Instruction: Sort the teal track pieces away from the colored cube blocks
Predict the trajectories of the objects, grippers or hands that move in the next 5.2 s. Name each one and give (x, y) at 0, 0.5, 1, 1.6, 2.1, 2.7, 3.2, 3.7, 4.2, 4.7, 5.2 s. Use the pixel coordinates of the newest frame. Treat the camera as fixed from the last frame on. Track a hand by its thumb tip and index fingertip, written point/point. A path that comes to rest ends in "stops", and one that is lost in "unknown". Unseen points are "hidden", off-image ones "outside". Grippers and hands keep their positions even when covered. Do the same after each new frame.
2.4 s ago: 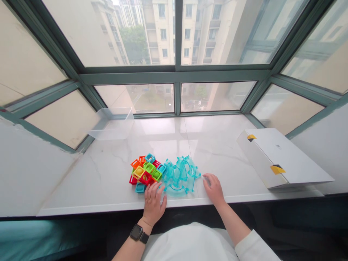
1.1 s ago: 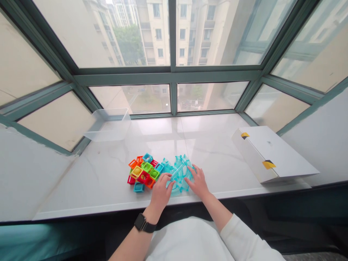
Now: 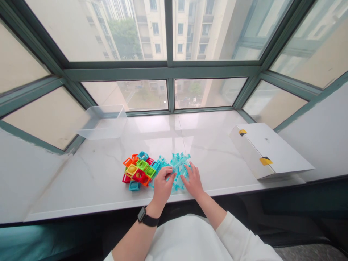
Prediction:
straight teal track piece: (181, 162) (193, 160) (195, 156) stops
curved teal track piece: hidden hidden hidden hidden hidden hidden hidden hidden (172, 174) (172, 173) (179, 167)
left hand: (175, 173)/(173, 173) (190, 173)/(200, 170) (192, 171)/(198, 166) (159, 183)/(163, 175) (161, 183)/(165, 176) (163, 185)/(167, 179) (163, 185)/(169, 181) (165, 183)/(164, 186) (164, 184)/(167, 178) (171, 185)/(173, 182) (171, 184)/(173, 178)
right hand: (182, 175)/(184, 165) (200, 173)/(198, 164) (206, 165)/(202, 164) (200, 165)/(196, 165) (199, 165)/(196, 165) (199, 165)/(196, 166) (199, 166)/(196, 166) (198, 170)/(195, 167) (177, 181)/(175, 178) (178, 179)/(174, 181) (183, 171)/(182, 171)

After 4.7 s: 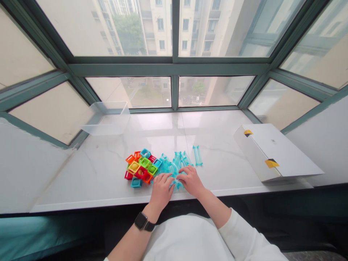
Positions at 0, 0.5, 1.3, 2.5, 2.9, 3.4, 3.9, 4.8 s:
curved teal track piece: (175, 171) (181, 166) (178, 164) (219, 153) (209, 154) stops
left hand: (173, 183)/(175, 180) (173, 183)/(175, 176) (181, 174)/(182, 173) (196, 173)/(199, 171) (197, 171)/(200, 169) (190, 169)/(192, 168) (180, 174)/(183, 175) (172, 178)/(174, 178)
right hand: (181, 178)/(176, 180) (186, 170)/(184, 170) (187, 180)/(181, 177) (223, 166)/(220, 164) (213, 162)/(210, 160) (211, 163)/(208, 162) (211, 163)/(209, 162) (203, 165)/(198, 163)

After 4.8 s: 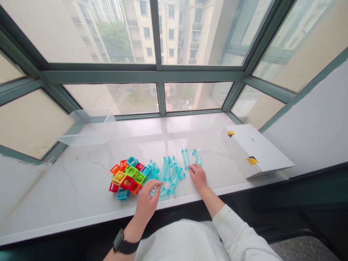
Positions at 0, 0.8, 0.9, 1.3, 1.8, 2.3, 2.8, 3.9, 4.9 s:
curved teal track piece: (172, 168) (172, 168) (172, 168) (172, 168) (172, 168) (172, 169) (171, 170) (177, 170) (201, 157)
left hand: (159, 186)/(162, 185) (159, 188)/(163, 188) (159, 188)/(163, 188) (157, 188)/(159, 190) (166, 188)/(169, 179) (170, 178)/(171, 180) (165, 179)/(167, 179) (177, 183)/(178, 184) (196, 167)/(197, 164)
right hand: (192, 168)/(188, 167) (192, 169)/(188, 168) (192, 169)/(188, 168) (193, 170)/(190, 166) (180, 184)/(175, 181) (182, 183)/(178, 177) (178, 181)/(176, 176) (184, 175)/(184, 169) (209, 169)/(206, 167)

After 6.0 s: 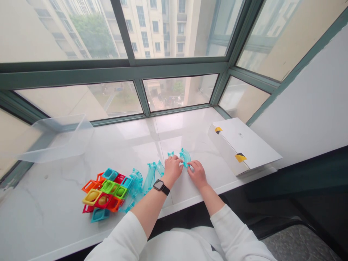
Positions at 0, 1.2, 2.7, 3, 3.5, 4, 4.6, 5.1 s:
left hand: (182, 165)/(183, 162) (182, 164)/(183, 163) (182, 164)/(183, 163) (182, 163)/(183, 163) (182, 163)/(183, 163) (180, 162)/(181, 160) (127, 198)/(128, 189) (132, 205)/(137, 202)
right hand: (190, 167)/(187, 164) (189, 168)/(187, 164) (190, 168)/(187, 162) (190, 168)/(187, 162) (190, 168)/(187, 162) (189, 168)/(187, 162) (190, 169)/(188, 162) (175, 189)/(171, 183)

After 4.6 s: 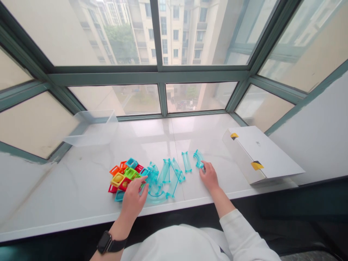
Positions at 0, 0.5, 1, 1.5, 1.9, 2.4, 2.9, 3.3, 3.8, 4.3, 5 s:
straight teal track piece: (175, 183) (175, 183) (173, 183) (183, 174) (184, 173) (183, 174) (177, 173) (182, 171) (181, 172) (193, 166) (192, 163)
left hand: (147, 184)/(148, 177) (151, 191)/(154, 190) (159, 197)/(163, 192) (160, 196)/(168, 189) (165, 198)/(167, 190) (163, 201)/(167, 196) (174, 188)/(178, 183) (179, 190)/(183, 183) (178, 186)/(183, 185) (185, 181)/(188, 176) (177, 180)/(181, 179)
right hand: (202, 169)/(201, 162) (188, 186)/(185, 179) (177, 190)/(175, 192) (183, 185)/(181, 183) (185, 185)/(183, 182) (184, 187)/(182, 182) (179, 191)/(174, 181) (184, 185)/(181, 170) (182, 188)/(178, 175) (195, 183)/(191, 176) (196, 176)/(192, 173)

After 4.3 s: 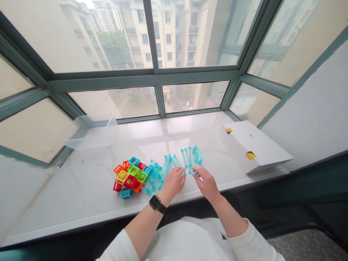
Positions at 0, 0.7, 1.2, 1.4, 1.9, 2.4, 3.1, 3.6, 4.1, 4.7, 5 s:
straight teal track piece: (192, 160) (191, 158) (186, 156) stops
left hand: (186, 174)/(188, 170) (178, 175)/(182, 174) (186, 168)/(186, 167) (187, 166)/(187, 166) (186, 165)/(186, 165) (185, 166)/(185, 166) stops
right hand: (195, 174)/(190, 169) (196, 169)/(192, 166) (191, 166)/(187, 164) (192, 165)/(188, 163) (193, 165)/(189, 163) (192, 165)/(188, 163) (193, 166)/(188, 161) stops

